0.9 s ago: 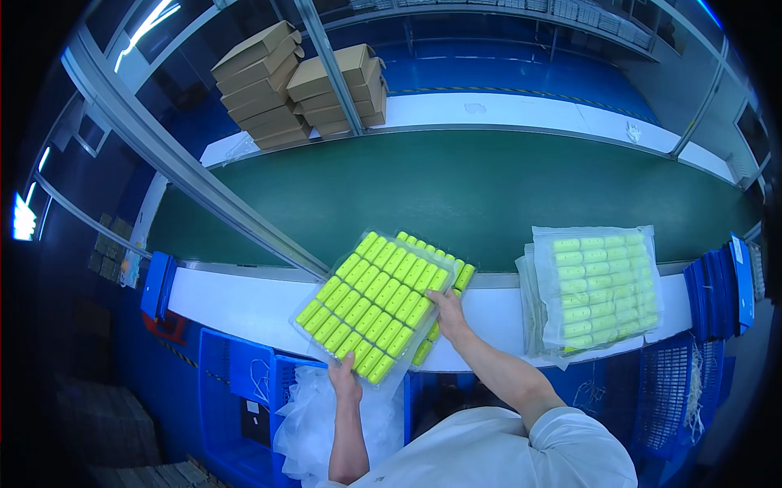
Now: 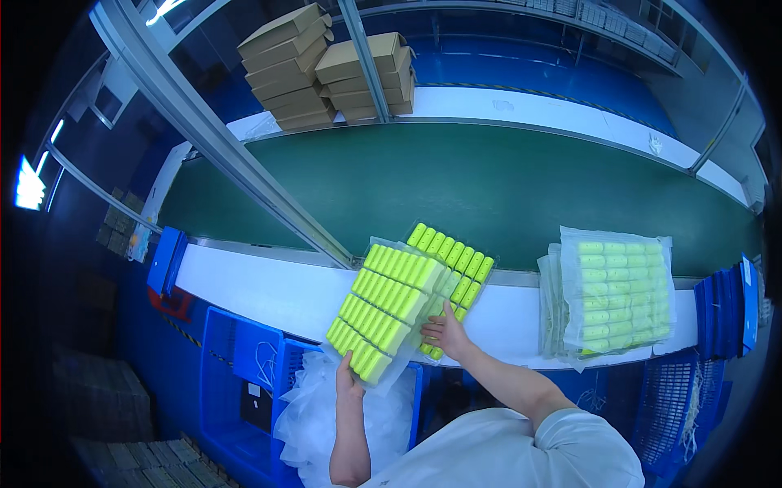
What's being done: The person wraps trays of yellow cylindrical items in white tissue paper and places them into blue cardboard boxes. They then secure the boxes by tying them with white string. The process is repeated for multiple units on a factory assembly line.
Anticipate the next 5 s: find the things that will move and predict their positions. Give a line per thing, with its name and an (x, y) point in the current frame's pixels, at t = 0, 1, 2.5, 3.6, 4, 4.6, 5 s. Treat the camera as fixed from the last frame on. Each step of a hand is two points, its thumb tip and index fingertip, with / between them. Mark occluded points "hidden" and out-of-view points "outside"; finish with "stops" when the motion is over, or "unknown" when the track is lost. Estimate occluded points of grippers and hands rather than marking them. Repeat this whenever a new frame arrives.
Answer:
clear tray of yellow cylinders: (385, 312) (380, 319) (623, 278) stops
white tissue sheet: (398, 327) (392, 330) (392, 330) (392, 330) (384, 320) (426, 383) (462, 390)
left hand: (349, 352)/(356, 344) (333, 361)/(327, 359) (578, 263)/(577, 263) (526, 322)/(492, 311) (407, 356)/(397, 349) (462, 428)/(460, 424) (467, 424)/(451, 394)
right hand: (446, 301)/(427, 320) (427, 289)/(432, 286) (675, 299)/(676, 287) (676, 313)/(664, 303) (568, 384)/(563, 387) (457, 324)/(450, 318) (476, 315)/(466, 305)

